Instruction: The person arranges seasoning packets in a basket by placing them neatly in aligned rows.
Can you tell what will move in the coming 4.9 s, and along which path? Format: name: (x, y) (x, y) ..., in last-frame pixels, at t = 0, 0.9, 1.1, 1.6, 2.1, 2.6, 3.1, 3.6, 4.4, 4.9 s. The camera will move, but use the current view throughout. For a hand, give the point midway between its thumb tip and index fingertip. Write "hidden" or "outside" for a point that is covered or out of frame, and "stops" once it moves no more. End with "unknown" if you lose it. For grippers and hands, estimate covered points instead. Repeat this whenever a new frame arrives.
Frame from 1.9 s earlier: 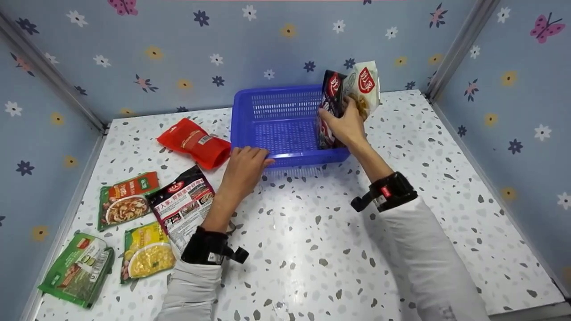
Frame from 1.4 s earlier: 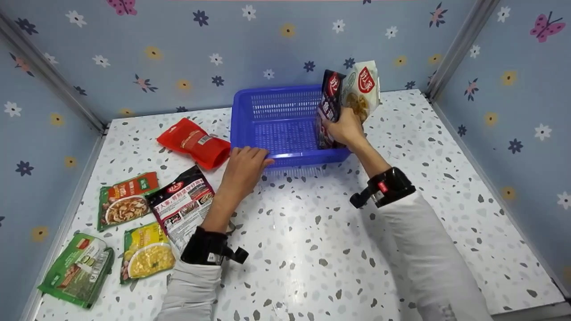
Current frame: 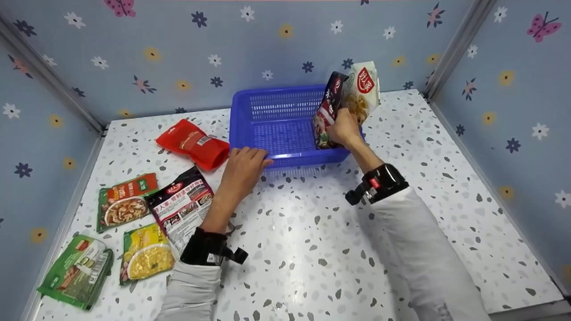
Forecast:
left hand: (264, 154) (265, 154) (264, 155) (264, 154) (264, 154) (264, 153) (265, 154) (249, 154) (157, 198) (157, 206)
right hand: (327, 120) (326, 98) (328, 92) (330, 91) (297, 136) (287, 151) stops

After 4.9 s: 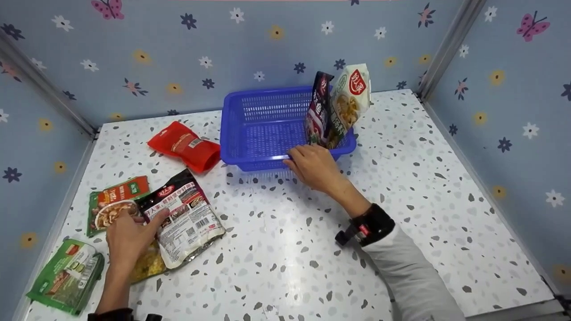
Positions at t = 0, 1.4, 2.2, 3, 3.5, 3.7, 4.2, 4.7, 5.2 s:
large dark purple and cream seasoning packet: (182, 217) (185, 209) (197, 176) (267, 150) (280, 156) (282, 155) (293, 147) (302, 142) (300, 143)
left hand: (148, 209) (151, 182) (171, 155) (237, 128) (252, 133) (253, 133) (270, 143) (289, 163) (293, 165)
right hand: (280, 154) (280, 155) (280, 154) (296, 128) (292, 142) (293, 141) (305, 132) (316, 125) (315, 125)

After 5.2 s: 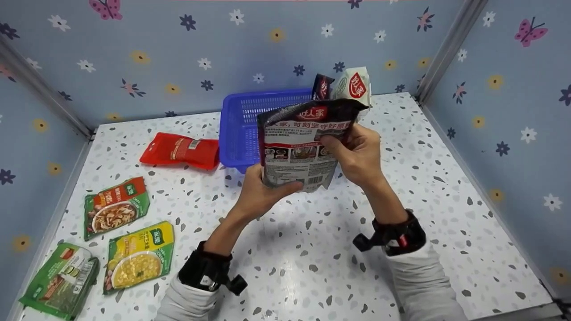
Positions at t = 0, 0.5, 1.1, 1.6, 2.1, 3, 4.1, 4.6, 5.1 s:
large dark purple and cream seasoning packet: (302, 146) (301, 145) (269, 119) (267, 120) (286, 122) (296, 132) (345, 104) (352, 101) (352, 101)
left hand: (293, 168) (290, 166) (265, 144) (249, 138) (252, 142) (265, 149) (264, 151) (253, 154) (253, 158)
right hand: (316, 128) (315, 127) (316, 116) (286, 127) (277, 137) (301, 127) (352, 99) (361, 95) (358, 96)

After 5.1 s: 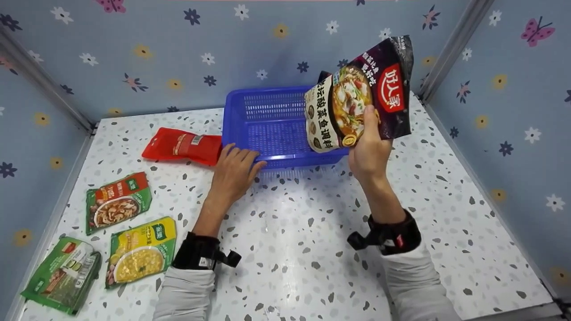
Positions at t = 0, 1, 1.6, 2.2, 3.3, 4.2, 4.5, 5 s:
large dark purple and cream seasoning packet: (358, 98) (320, 93) (305, 103) (307, 104) (306, 104) (306, 103) (307, 103) (310, 106)
right hand: (364, 93) (326, 80) (301, 97) (300, 100) (296, 101) (288, 97) (292, 98) (304, 113)

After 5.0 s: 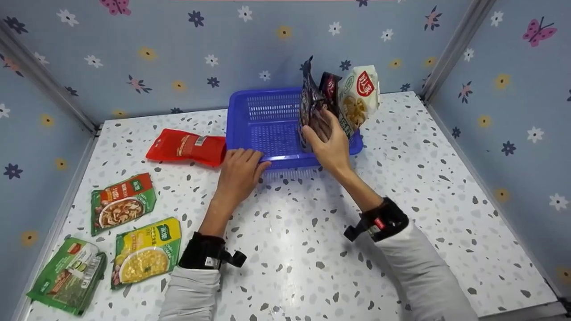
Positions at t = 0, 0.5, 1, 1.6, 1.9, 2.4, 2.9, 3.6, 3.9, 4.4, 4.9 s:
left hand: (261, 156) (260, 156) (261, 156) (261, 156) (260, 154) (210, 132) (197, 139) (205, 146) (203, 145) (197, 143) (185, 129)
right hand: (308, 113) (295, 141) (285, 156) stops

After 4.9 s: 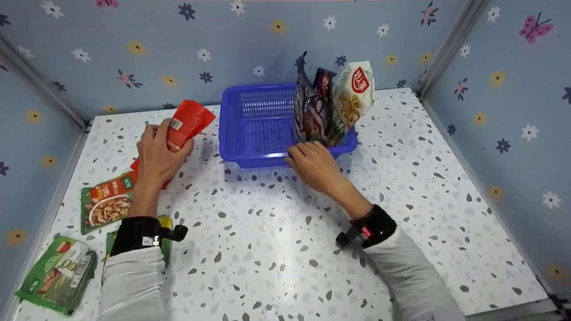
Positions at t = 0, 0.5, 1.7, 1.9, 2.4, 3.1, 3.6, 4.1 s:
red seasoning pouch: (173, 143) (200, 129) (256, 145) (261, 148) (270, 157) (272, 155) (279, 118) (270, 112)
left hand: (176, 125) (203, 118) (262, 142) (269, 146) (282, 156) (282, 156) (273, 159) (265, 138)
right hand: (281, 151) (280, 150) (311, 115) (314, 117) (298, 141) (300, 141) (317, 120) (312, 128)

